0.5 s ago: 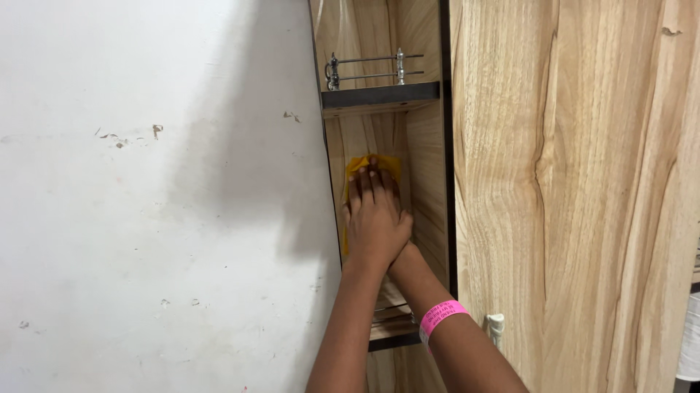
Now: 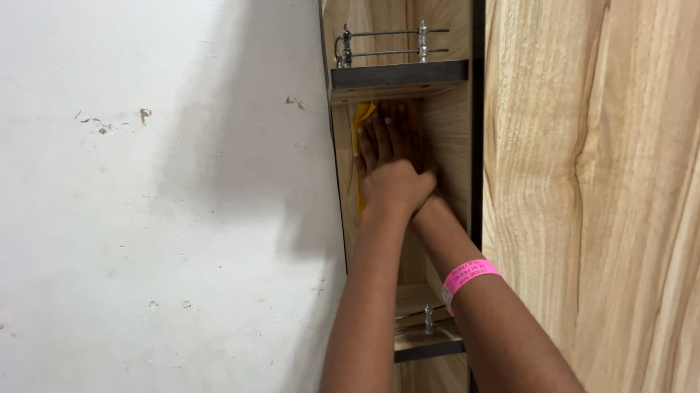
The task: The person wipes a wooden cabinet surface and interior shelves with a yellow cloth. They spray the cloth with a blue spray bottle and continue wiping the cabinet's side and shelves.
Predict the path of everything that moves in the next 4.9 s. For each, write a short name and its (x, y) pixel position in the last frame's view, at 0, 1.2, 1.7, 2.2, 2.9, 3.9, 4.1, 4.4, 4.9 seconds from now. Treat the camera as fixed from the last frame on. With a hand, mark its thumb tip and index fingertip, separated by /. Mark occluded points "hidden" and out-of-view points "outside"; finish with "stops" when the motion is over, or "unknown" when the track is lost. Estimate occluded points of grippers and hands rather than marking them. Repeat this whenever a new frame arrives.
yellow cloth: (377, 131) (379, 149) (376, 165) (358, 175) (387, 203) (400, 213) (403, 226) hidden hidden
left hand: (432, 164)/(379, 114) (429, 195)/(414, 189) (420, 206)/(392, 165) (413, 209)/(372, 164) (432, 246)/(418, 187) (437, 255)/(416, 215) (423, 261)/(412, 234) (430, 258)/(404, 247) (428, 246)/(415, 247)
right hand: (361, 157)/(360, 121) (368, 178)/(366, 147) (369, 202)/(366, 174) (357, 203)/(353, 177) (373, 225)/(368, 203) (386, 274)/(380, 258) (375, 283)/(370, 269) (389, 290)/(384, 279) (396, 287)/(391, 278)

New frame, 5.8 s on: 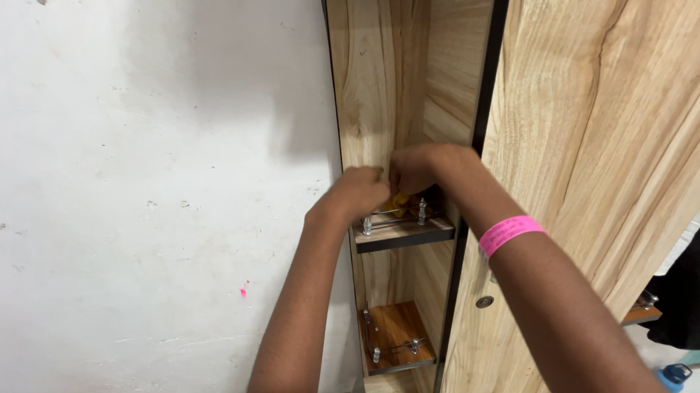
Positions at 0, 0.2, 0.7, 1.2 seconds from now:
yellow cloth: (400, 201) (395, 186) (379, 147) (389, 130)
left hand: (375, 186)/(376, 173) (379, 185)/(376, 165) (368, 171)/(356, 137) (394, 114)/(389, 105)
right hand: (406, 191)/(401, 190) (386, 182)/(385, 178) (395, 151)/(380, 119) (416, 142)/(401, 96)

